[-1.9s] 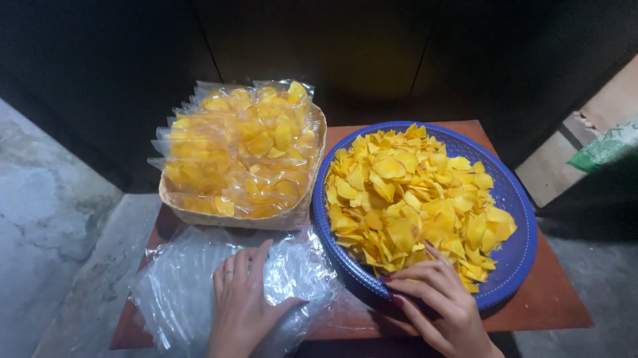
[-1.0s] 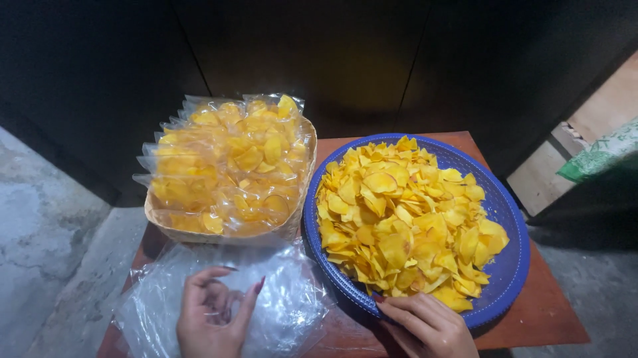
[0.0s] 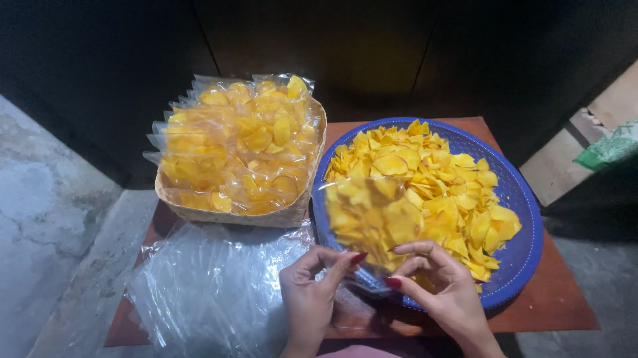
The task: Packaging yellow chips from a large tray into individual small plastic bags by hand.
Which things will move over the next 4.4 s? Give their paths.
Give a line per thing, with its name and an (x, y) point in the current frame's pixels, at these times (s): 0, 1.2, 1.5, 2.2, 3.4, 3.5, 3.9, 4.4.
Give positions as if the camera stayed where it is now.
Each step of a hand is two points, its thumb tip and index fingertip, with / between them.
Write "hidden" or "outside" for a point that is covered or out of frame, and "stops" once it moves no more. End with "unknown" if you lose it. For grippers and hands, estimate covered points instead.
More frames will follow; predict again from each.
small clear plastic bag: (367, 234) (400, 294) (399, 312) (356, 255) (359, 250) (359, 250) (370, 247) (371, 245)
pinch of yellow chips: hidden hidden hidden hidden (440, 159) (439, 163) (439, 172) (438, 176)
left hand: (356, 255)/(354, 257) (376, 313)/(386, 272) (377, 332)/(396, 275) (302, 257)/(317, 232) (313, 246)/(328, 224) (315, 244)/(330, 224) (323, 240)/(338, 222) (326, 236)/(339, 216)
right hand: (391, 281)/(395, 252) (421, 321)/(387, 281) (421, 324)/(378, 335) (400, 195)/(386, 148) (448, 166)/(425, 161) (447, 170)/(423, 166) (454, 174)/(426, 166) (448, 187)/(431, 167)

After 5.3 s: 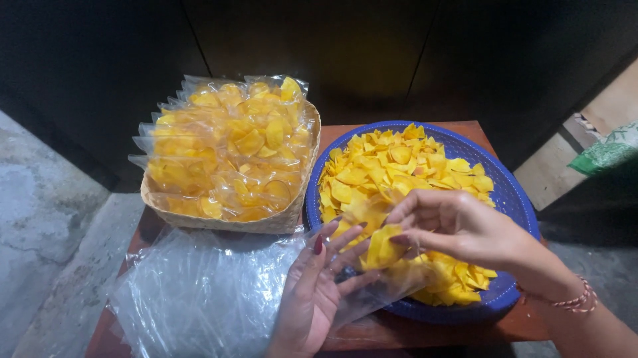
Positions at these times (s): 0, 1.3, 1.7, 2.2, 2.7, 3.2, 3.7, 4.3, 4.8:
small clear plastic bag: (371, 264) (346, 255) (364, 260) (363, 256) (374, 263) (344, 253) (356, 253) (374, 268) (350, 256)
pinch of yellow chips: (384, 247) (329, 287) (348, 296) (343, 294) (355, 299) (327, 291) (338, 296) (357, 303) (336, 293)
yellow chip: hidden (427, 181) (406, 208) (408, 201) (350, 257) (310, 261) (324, 265) hidden hidden
yellow chip: hidden hidden hidden hidden hidden hidden (426, 186) (351, 255) (325, 251)
left hand: (323, 247)/(337, 225) (296, 236)/(316, 215) (321, 240)/(340, 218) (319, 242)/(329, 217) (335, 249)/(348, 217) (293, 238)/(309, 210) (312, 242)/(324, 215) (339, 246)/(355, 218) (305, 239)/(324, 208)
right hand: (404, 241)/(388, 228) (444, 198)/(424, 178) (427, 216)/(421, 199) (432, 207)/(427, 194) (376, 258)/(371, 245) (408, 220)/(399, 186) (443, 184)/(424, 171) (365, 256)/(348, 239) (423, 228)/(419, 189)

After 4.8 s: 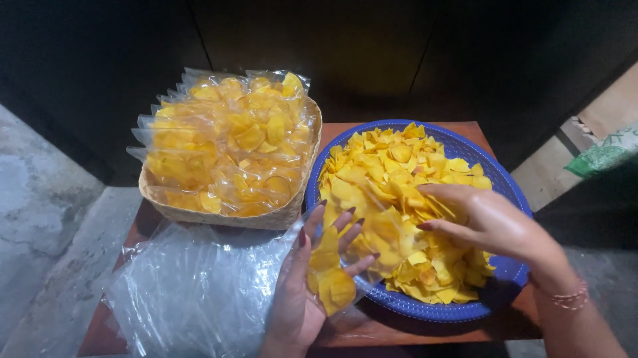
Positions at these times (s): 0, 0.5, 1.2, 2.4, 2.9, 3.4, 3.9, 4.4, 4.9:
small clear plastic bag: (351, 254) (356, 254) (357, 254) (384, 274) (376, 242) (351, 232) (357, 229) (387, 247) (390, 255)
pinch of yellow chips: (337, 290) (343, 292) (344, 294) (364, 318) (352, 284) (330, 273) (337, 275) (362, 286) hidden
yellow chip: hidden (451, 178) (433, 206) (353, 261) (346, 235) (321, 228) (329, 230) (361, 239) hidden
yellow chip: hidden hidden hidden hidden hidden (441, 195) (426, 177) (410, 218) (372, 225)
left hand: (307, 236)/(325, 205) (320, 238)/(333, 209) (315, 239)/(336, 213) (349, 251)/(367, 217) (348, 257)/(344, 227) (307, 243)/(319, 211) (311, 240)/(330, 214) (344, 246)/(356, 216) (357, 258)/(360, 224)
right hand: (423, 228)/(419, 189) (462, 192)/(462, 175) (451, 208)/(460, 206) (384, 252)/(372, 246) (441, 201)/(420, 189) (441, 206)/(436, 184) (438, 183)/(434, 185) (433, 219)/(422, 219) (402, 249)/(390, 227)

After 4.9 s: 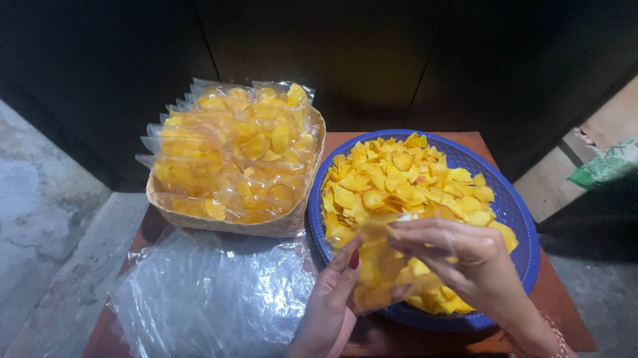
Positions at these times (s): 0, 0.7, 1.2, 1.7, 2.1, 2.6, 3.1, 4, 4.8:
small clear plastic bag: (394, 264) (395, 269) (383, 246) (400, 260) (409, 261) (407, 270) (408, 256) (411, 261) (313, 158)
yellow chip: (376, 233) (361, 255) hidden hidden hidden hidden hidden hidden hidden
left hand: (361, 266)/(364, 232) (379, 267)/(388, 241) (352, 255)/(354, 216) (376, 273)/(385, 251) (375, 271)/(384, 252) (384, 285)/(383, 252) (370, 270)/(377, 263) (378, 288)/(364, 299) (263, 266)/(257, 243)
right hand: (406, 257)/(393, 235) (393, 264)/(376, 249) (428, 272)/(421, 226) (439, 248)/(444, 219) (429, 259)/(416, 256) (429, 264)/(416, 265) (453, 249)/(435, 256) (445, 267)/(461, 266) (343, 166)/(338, 156)

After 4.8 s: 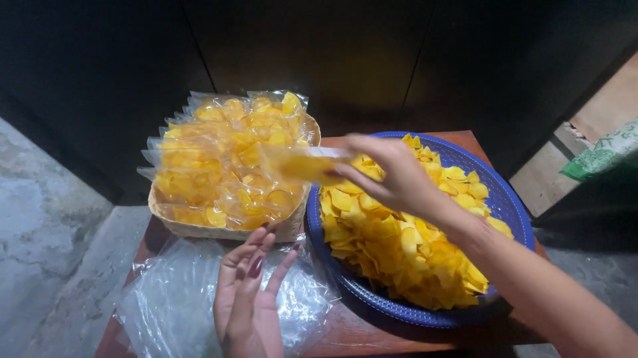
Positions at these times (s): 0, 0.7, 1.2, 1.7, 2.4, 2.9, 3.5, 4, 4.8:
small clear plastic bag: (304, 164) (260, 152) stops
small clear plastic bag: hidden hidden hidden (264, 302) (362, 275) (394, 310) (400, 316) (405, 339) (350, 303)
left hand: (261, 271)/(255, 248) (268, 280)/(261, 250) (303, 307)/(283, 264) (293, 334)/(294, 287) (320, 348)/(310, 256) (375, 296)/(372, 295) (403, 328)/(403, 298) (450, 333)/(454, 317) (332, 281)/(363, 284)
right hand: (334, 170)/(329, 161) (255, 162)/(278, 113) (353, 243)/(353, 233) (360, 325)/(347, 291) (418, 254)/(409, 246) (430, 311)/(461, 248) (396, 341)/(407, 314) (375, 344)/(383, 357) (439, 275)/(438, 229)

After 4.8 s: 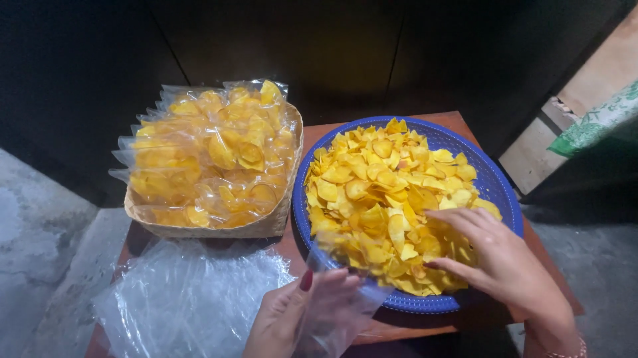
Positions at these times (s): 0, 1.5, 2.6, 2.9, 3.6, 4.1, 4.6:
small clear plastic bag: (337, 298) (383, 309) (376, 284) (369, 290) (342, 262) (368, 277) (346, 272)
pinch of yellow chips: hidden (371, 330) (355, 307) (352, 310) (323, 293) (350, 302) (327, 302)
yellow chip: hidden hidden hidden hidden hidden (407, 251) (327, 271)
left hand: (316, 277)/(350, 277) (361, 278)/(391, 266) (344, 282)/(358, 243) (335, 282)/(362, 247) (303, 265)/(324, 232) (335, 278)/(359, 240) (310, 270)/(333, 239)
right hand: (428, 263)/(426, 215) (401, 306)/(381, 304) (392, 293)/(387, 279) (432, 286)/(388, 265) (467, 254)/(459, 239) (428, 257)/(425, 239) (404, 249)/(390, 225)

